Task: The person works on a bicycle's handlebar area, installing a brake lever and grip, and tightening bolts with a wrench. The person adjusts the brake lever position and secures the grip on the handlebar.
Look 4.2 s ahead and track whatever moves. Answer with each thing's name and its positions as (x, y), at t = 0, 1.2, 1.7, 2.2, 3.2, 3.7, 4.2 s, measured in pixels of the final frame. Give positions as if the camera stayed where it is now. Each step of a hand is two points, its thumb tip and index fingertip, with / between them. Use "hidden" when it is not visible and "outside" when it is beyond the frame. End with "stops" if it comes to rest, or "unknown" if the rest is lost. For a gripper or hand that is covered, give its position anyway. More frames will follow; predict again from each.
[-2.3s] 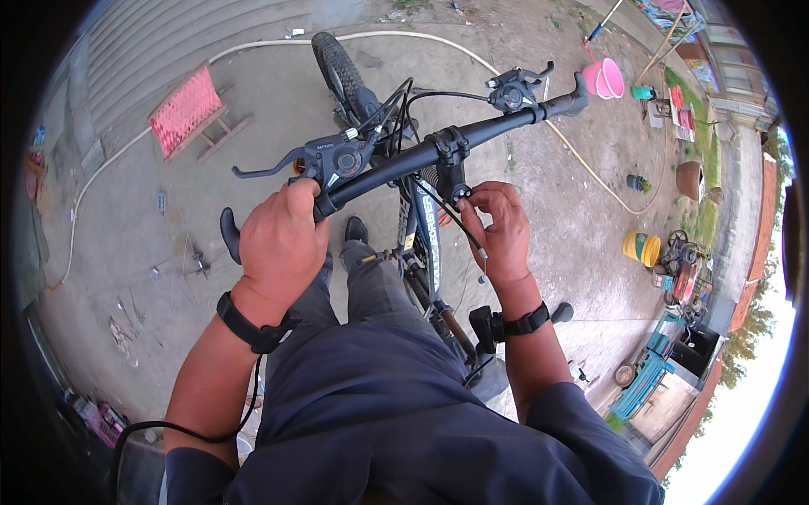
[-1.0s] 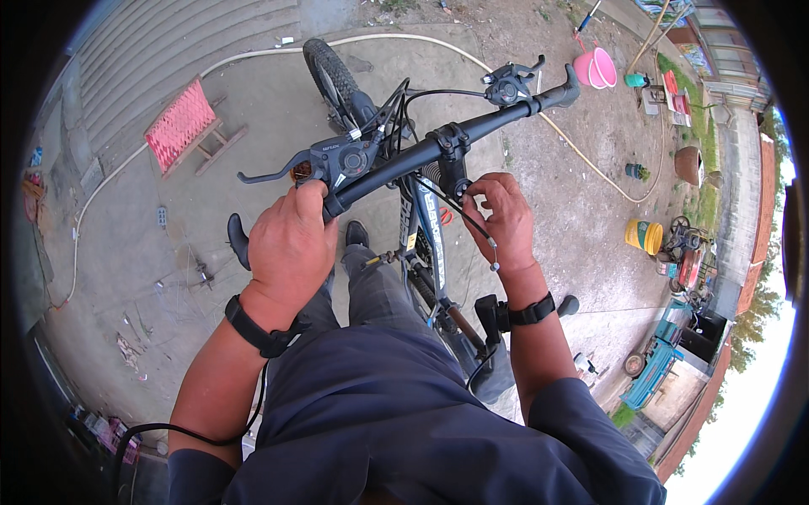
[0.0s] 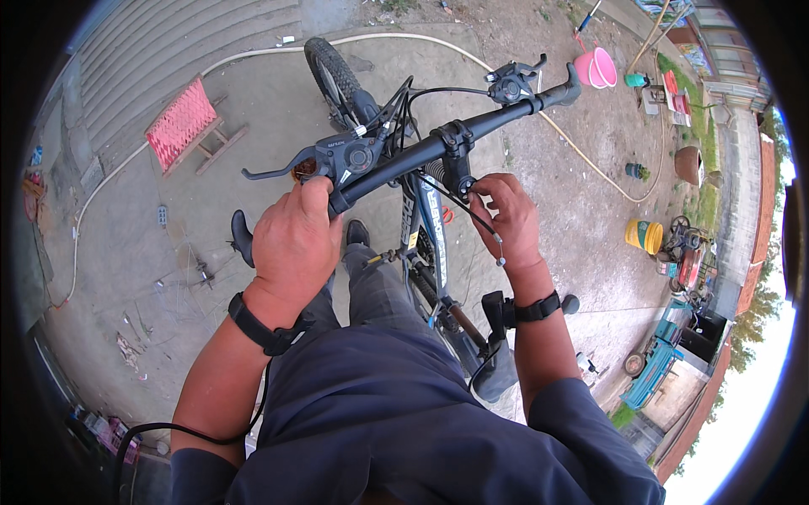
black and blue mountain bicycle: (432, 215) (433, 215) (431, 215) (429, 217) (433, 234) (437, 237) (437, 246)
left hand: (332, 216)/(325, 187) (334, 216)/(326, 187) (334, 216)/(326, 187) (332, 218)/(324, 188) (311, 225)/(308, 185) (293, 199)/(284, 181) (288, 191)/(281, 175)
right hand: (474, 195)/(477, 188) (475, 197)/(479, 190) (473, 196)/(479, 192) (468, 193)/(476, 197) (476, 317)/(485, 314) (474, 318)/(478, 316) (475, 325)/(479, 324)

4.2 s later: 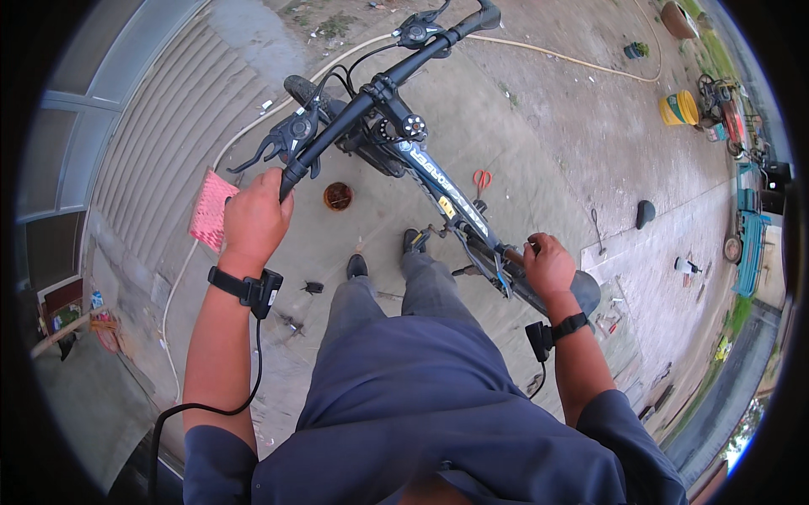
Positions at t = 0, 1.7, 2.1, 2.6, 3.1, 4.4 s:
black and blue mountain bicycle: (436, 181) (432, 180) (427, 178) (419, 173) (413, 167) (410, 163)
left hand: (288, 192)/(277, 182) (280, 218)/(264, 209) (287, 224)/(272, 218) (304, 239)/(289, 238) (306, 235)/(289, 241) (308, 245)/(300, 247)
right hand: (528, 248)/(532, 246) (507, 271)/(513, 259) (504, 277)/(511, 260) (501, 274)/(508, 257) (497, 271)/(504, 255) (493, 266)/(497, 251)

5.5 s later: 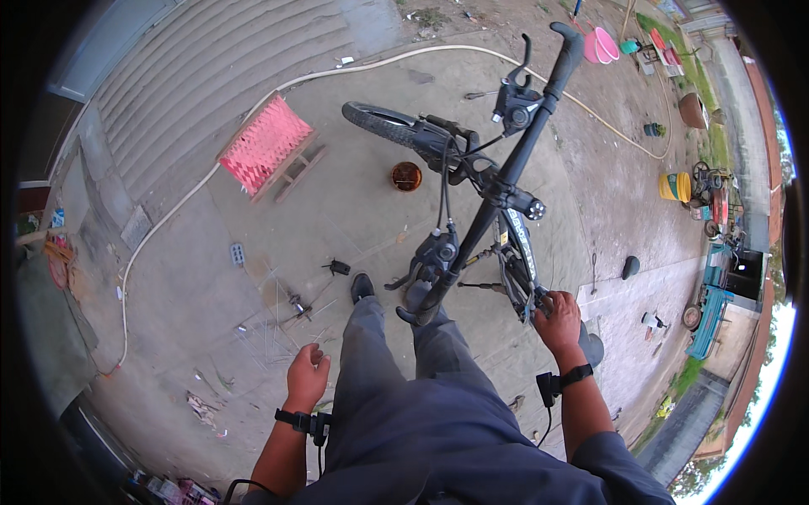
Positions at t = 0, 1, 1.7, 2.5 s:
left hand: (327, 358)/(315, 346) (318, 355)/(307, 345) (308, 349)/(297, 337) (347, 356)/(337, 339)
right hand: (539, 312)/(550, 295) (515, 316)/(525, 301) (502, 360)/(513, 350) (504, 391)/(508, 385)

